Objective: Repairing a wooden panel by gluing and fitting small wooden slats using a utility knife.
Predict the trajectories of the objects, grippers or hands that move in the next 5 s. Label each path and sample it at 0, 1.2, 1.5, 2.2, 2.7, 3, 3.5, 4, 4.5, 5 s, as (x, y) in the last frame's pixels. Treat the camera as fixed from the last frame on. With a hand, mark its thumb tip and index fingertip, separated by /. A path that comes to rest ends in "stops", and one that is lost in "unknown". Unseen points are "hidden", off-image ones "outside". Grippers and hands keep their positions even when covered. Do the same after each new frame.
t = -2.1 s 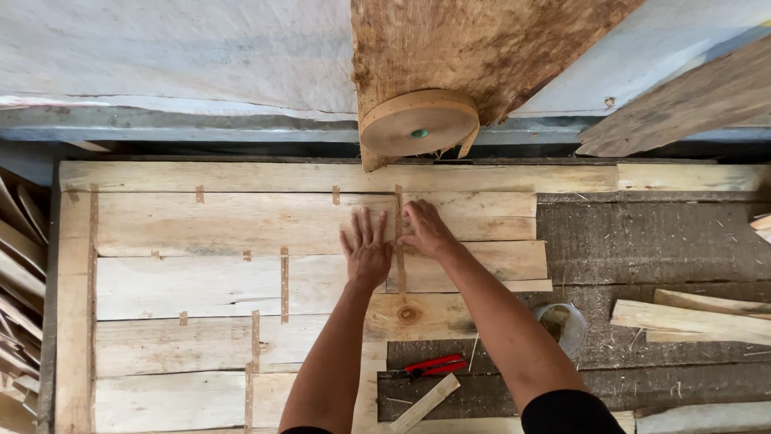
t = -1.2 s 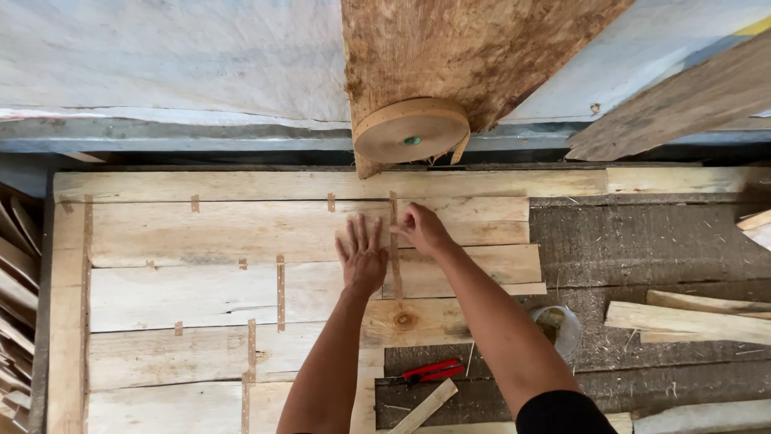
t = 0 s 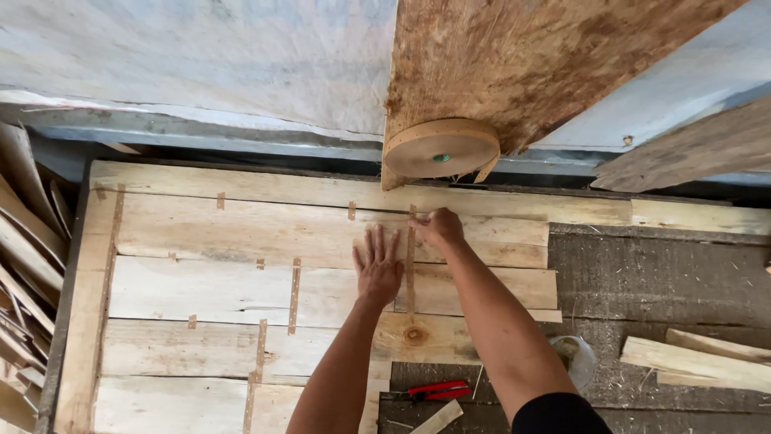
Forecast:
strip of brown paper tape: (410, 287) (410, 287) (410, 287) (410, 287) (410, 287) (408, 290) (419, 288) (415, 300) (410, 313) (405, 327)
left hand: (401, 263)/(396, 230) (386, 259)/(399, 231) (381, 266)/(397, 233) (384, 256)/(389, 235) (406, 308)/(398, 329) (411, 317)/(411, 329) (431, 316)/(425, 320) (444, 331)/(438, 332) (427, 336)/(424, 335) (405, 336)/(407, 337)
right hand: (406, 223)/(426, 225) (412, 262)/(421, 258) (407, 263)/(422, 259) (406, 265)/(422, 257) (403, 265)/(419, 257) (403, 264)/(420, 256) (401, 266)/(419, 248) (402, 267)/(422, 249) (404, 262)/(422, 253) (412, 254)/(419, 251)

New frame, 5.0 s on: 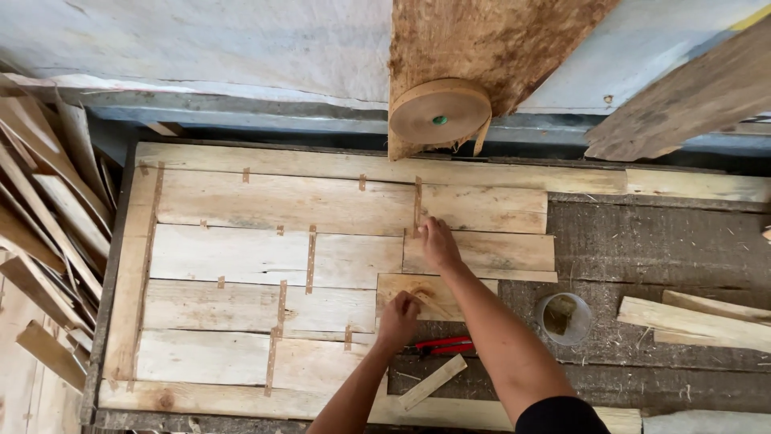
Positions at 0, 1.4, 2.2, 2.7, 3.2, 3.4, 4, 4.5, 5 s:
strip of brown paper tape: (413, 293) (527, 317) (542, 303) (540, 313) (548, 301) (544, 309) (523, 327) (521, 330) (515, 334)
left hand: (414, 302)/(416, 304) (518, 319)/(512, 318) (532, 319)/(522, 308) (530, 317)/(521, 310) (535, 322)/(518, 310) (547, 325)/(518, 313) (518, 346)/(507, 345) (508, 349)/(499, 349) (498, 354)/(488, 352)
right hand: (419, 228)/(425, 224) (542, 318)/(537, 316) (543, 313)/(576, 311) (533, 309)/(555, 306) (533, 304)/(555, 307) (537, 305)/(556, 308) (544, 303)/(559, 307) (541, 311)/(540, 309) (534, 317)/(537, 319)

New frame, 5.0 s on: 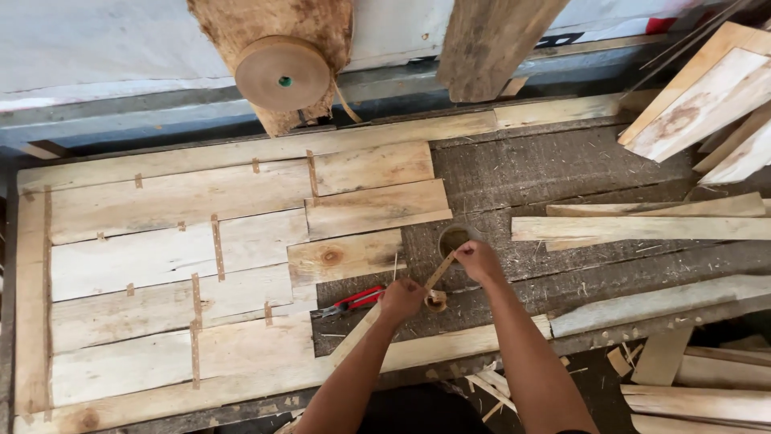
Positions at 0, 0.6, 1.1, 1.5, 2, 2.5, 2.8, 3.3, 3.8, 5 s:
strip of brown paper tape: (440, 271) (351, 254) (316, 237) (312, 230) (310, 224) (308, 223) (310, 225) (303, 218) stops
left hand: (425, 291)/(419, 293) (348, 279)/(347, 286) (326, 264)/(329, 270) (323, 256)/(327, 261) (317, 248)/(321, 253) (316, 246)/(320, 253) (318, 253)/(323, 259) (300, 235)/(298, 208) stops
right hand: (454, 253)/(459, 254) (360, 225)/(367, 222) (311, 213)/(316, 209) (306, 205)/(309, 203) (307, 198)/(312, 197) (306, 197)/(310, 199) (305, 199)/(311, 198) (305, 198)/(310, 196) (319, 193)/(324, 186) (307, 202)/(324, 199)

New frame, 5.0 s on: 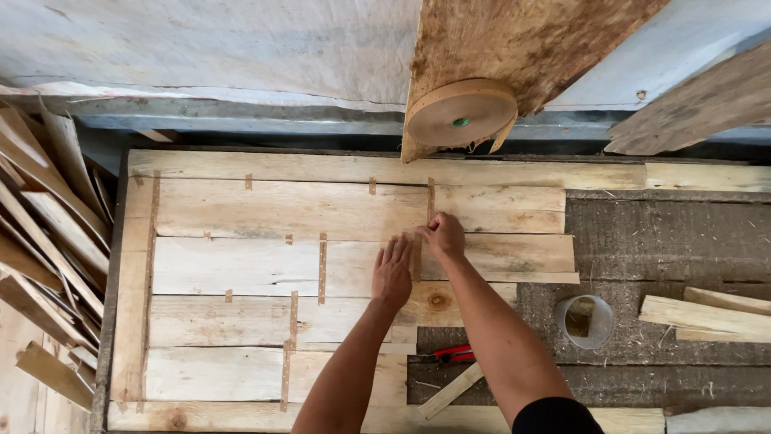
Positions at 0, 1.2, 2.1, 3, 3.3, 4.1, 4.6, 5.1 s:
right hand: (414, 229)/(433, 230) (413, 237)/(434, 229) (417, 245)/(435, 233) (422, 254)/(432, 234) (432, 241)/(439, 236) (428, 249)/(437, 249) (417, 248)/(433, 251) (418, 256)/(432, 249)

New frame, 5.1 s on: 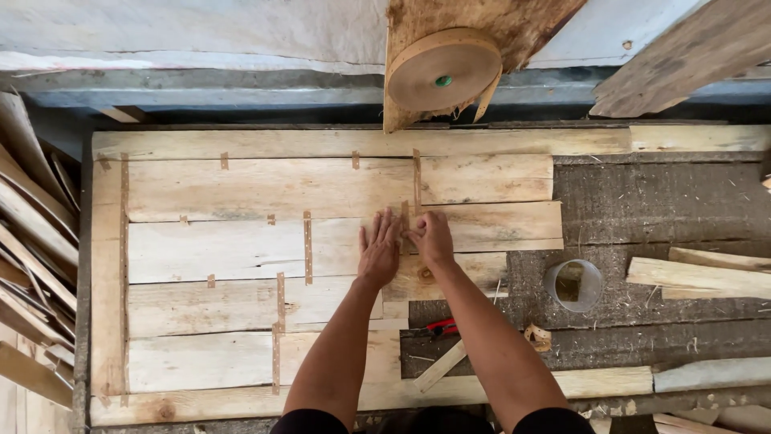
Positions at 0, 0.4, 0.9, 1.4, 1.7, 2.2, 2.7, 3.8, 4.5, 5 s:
left hand: (395, 242)/(397, 216) (394, 242)/(398, 215) (394, 242)/(397, 214) (397, 254)/(398, 214) (409, 280)/(397, 216) (412, 279)/(406, 219) (410, 279)/(412, 225) stops
right hand: (407, 231)/(421, 224) (407, 236)/(421, 226) (409, 236)/(421, 226) (408, 240)/(421, 225) (405, 243)/(420, 228) (407, 243)/(419, 226) (418, 258)/(426, 243) (426, 304)/(422, 265) (410, 245)/(415, 242) (408, 242)/(418, 241)

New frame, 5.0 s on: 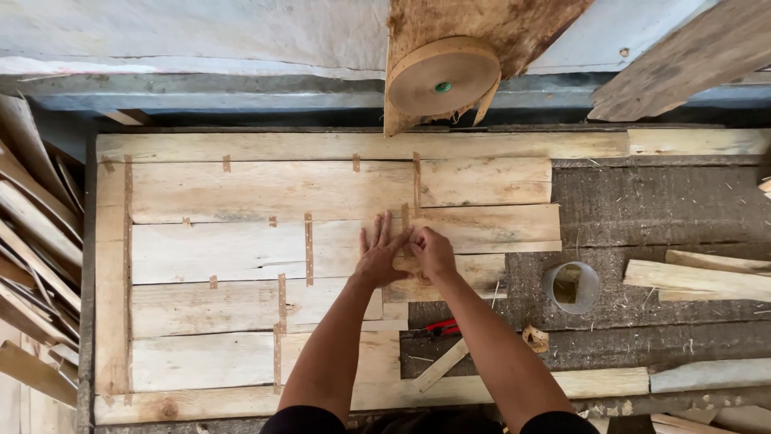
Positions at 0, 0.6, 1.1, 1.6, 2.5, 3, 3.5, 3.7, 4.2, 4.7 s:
left hand: (410, 280)/(411, 226) (410, 280)/(412, 225) (413, 279)/(412, 224) (412, 277)/(406, 220) (404, 268)/(397, 217) (409, 230)/(375, 187) stops
right hand: (409, 244)/(419, 243) (411, 258)/(420, 242) (416, 239)/(419, 242) (408, 254)/(421, 243) (406, 244)/(419, 234) (408, 246)/(428, 238) (411, 221)/(425, 222) (403, 211)/(428, 220) (403, 209)/(428, 221) (401, 201)/(432, 217)

